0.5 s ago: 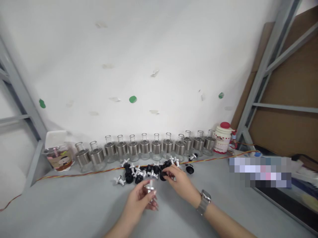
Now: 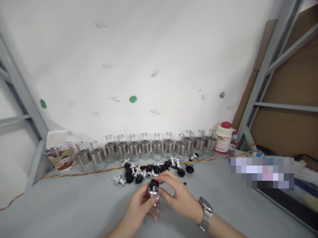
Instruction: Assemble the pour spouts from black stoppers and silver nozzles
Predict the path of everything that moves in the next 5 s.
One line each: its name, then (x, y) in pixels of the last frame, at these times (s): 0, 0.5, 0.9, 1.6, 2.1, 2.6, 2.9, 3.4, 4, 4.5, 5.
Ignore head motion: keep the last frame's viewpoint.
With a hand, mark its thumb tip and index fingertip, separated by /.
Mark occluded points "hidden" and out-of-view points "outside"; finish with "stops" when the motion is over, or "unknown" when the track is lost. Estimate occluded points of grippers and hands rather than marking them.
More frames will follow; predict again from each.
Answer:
silver nozzle: (154, 194) (152, 194) (155, 198) (154, 201) (154, 201) (153, 199) (154, 202) (155, 205) (154, 209) stops
black stopper: (154, 185) (152, 185) (156, 189) (153, 191) (153, 192) (150, 191) (154, 193) (154, 197) (153, 202) stops
left hand: (160, 195)/(156, 181) (159, 194)/(150, 176) (156, 198)/(156, 188) (156, 201)/(152, 199) (156, 202)/(151, 198) (156, 199)/(148, 198) (157, 204)/(151, 201) (159, 208)/(153, 196) (157, 210)/(152, 202) (156, 208)/(151, 202) (157, 208)/(152, 205)
right hand: (163, 189)/(154, 180) (169, 194)/(156, 189) (164, 199)/(153, 180) (163, 204)/(151, 184) (161, 199)/(153, 190) (159, 202)/(155, 196) (160, 202)/(152, 187) (160, 204)/(155, 197) (164, 209)/(158, 204) (161, 207)/(156, 203) (161, 211)/(157, 207)

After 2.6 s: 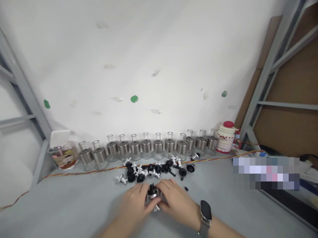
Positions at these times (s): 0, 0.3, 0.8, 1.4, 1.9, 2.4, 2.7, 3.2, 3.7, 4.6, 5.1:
silver nozzle: (155, 198) (156, 201) (156, 204) (156, 208) (156, 208) (156, 207) (157, 206) (158, 209) (156, 209) (156, 204) (156, 204)
black stopper: (152, 190) (156, 192) (155, 196) (155, 201) (154, 200) (155, 201) (156, 199) (157, 202) (155, 200) (155, 198) (156, 196)
left hand: (157, 198)/(150, 197) (158, 203)/(152, 200) (160, 207)/(154, 195) (159, 209)/(153, 201) (158, 207)/(153, 201) (159, 207)/(154, 204) (160, 207)/(154, 202) (162, 207)/(156, 203) (164, 208)/(155, 194) (161, 204)/(155, 200) (160, 204)/(155, 199)
right hand: (161, 201)/(156, 195) (161, 201)/(154, 187) (162, 203)/(157, 196) (165, 208)/(160, 203) (163, 206)/(157, 202) (162, 210)/(159, 206) (165, 208)/(159, 203) (166, 207)/(160, 205) (161, 197)/(153, 190) (161, 199)/(157, 198) (160, 199)/(161, 202)

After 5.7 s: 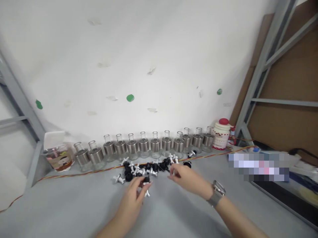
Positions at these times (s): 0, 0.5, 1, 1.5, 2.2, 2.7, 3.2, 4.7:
silver nozzle: (147, 186) (148, 190) (149, 184) (152, 187) (155, 194) (152, 190) (152, 189) (150, 184)
black stopper: (146, 180) (153, 188) hidden hidden hidden (155, 191) (156, 189) (153, 184)
small black insert: hidden hidden (166, 183) (157, 177) hidden hidden hidden hidden
black spout flap lever: (169, 172) (169, 172) (169, 172) (169, 172) (169, 172) (169, 172) (170, 171) (172, 179)
left hand: (150, 184)/(149, 181) (148, 178)/(155, 181) (149, 181)/(150, 173) (146, 176)/(156, 181) (152, 182)/(159, 192) (150, 179)/(156, 183) (152, 181)/(155, 179) (149, 179)/(152, 173)
right hand: (172, 180)/(172, 178) (181, 183)/(174, 184) (167, 186)/(166, 181) (160, 177)/(159, 178) (153, 185)/(152, 186) (169, 165)/(166, 165) (169, 168)/(171, 168) (176, 180)/(173, 181)

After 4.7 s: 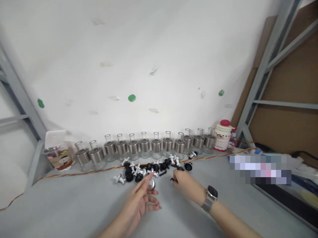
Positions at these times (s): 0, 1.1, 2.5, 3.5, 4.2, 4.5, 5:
silver nozzle: (151, 184) (152, 186) (154, 193) stops
black spout flap lever: (173, 179) (159, 182) (156, 198) (156, 198) (155, 197) stops
left hand: (150, 179)/(153, 173) (152, 185)/(155, 178) (161, 202)/(162, 184) (161, 201)/(165, 194) (160, 198)/(164, 198) (159, 198)/(164, 202) (156, 195)/(160, 212)
right hand: (177, 181)/(173, 181) (163, 180)/(159, 177) (159, 190)/(165, 193) (158, 191)/(158, 193) (157, 189)/(161, 192) stops

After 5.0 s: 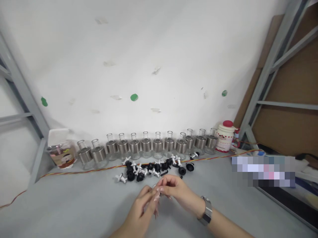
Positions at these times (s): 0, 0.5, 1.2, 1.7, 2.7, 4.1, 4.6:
silver nozzle: (157, 192) (157, 194) (153, 187) (154, 188) (154, 190) (154, 188) (153, 185)
left hand: (158, 195)/(162, 212) (155, 190)/(160, 208) (158, 199)/(160, 182) (160, 201)/(159, 180) (160, 199)/(159, 180) (159, 194)/(161, 183) (155, 196)/(158, 182)
right hand: (159, 189)/(164, 191) (158, 188)/(165, 191) (156, 186)/(158, 190) (159, 187)/(160, 187) (162, 187)/(165, 187) (160, 186)/(165, 188) (160, 184)/(161, 183)

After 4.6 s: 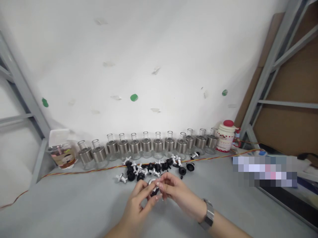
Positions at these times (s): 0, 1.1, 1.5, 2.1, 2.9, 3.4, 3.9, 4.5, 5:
silver nozzle: (153, 185) (154, 186) (154, 187) (154, 188) (154, 190) (156, 195) (156, 194) (154, 192) (155, 191)
black spout flap lever: (155, 192) (157, 191) (157, 192) (156, 193) (158, 197) (160, 202) (160, 201) (158, 199) (158, 197)
left hand: (155, 196)/(158, 182) (156, 199)/(158, 182) (158, 199)/(160, 183) (158, 199)/(160, 184) (158, 205)/(160, 186) (159, 213)/(160, 188) (160, 210)/(161, 188) (157, 205)/(160, 186) (157, 204)/(159, 186)
right hand: (160, 184)/(161, 183) (161, 182)/(164, 189) (161, 183)/(164, 189) (160, 184)/(163, 190) (161, 187)/(164, 191) (164, 190)/(168, 193) (162, 189)/(167, 193) (160, 186)/(164, 193) (161, 185)/(162, 192)

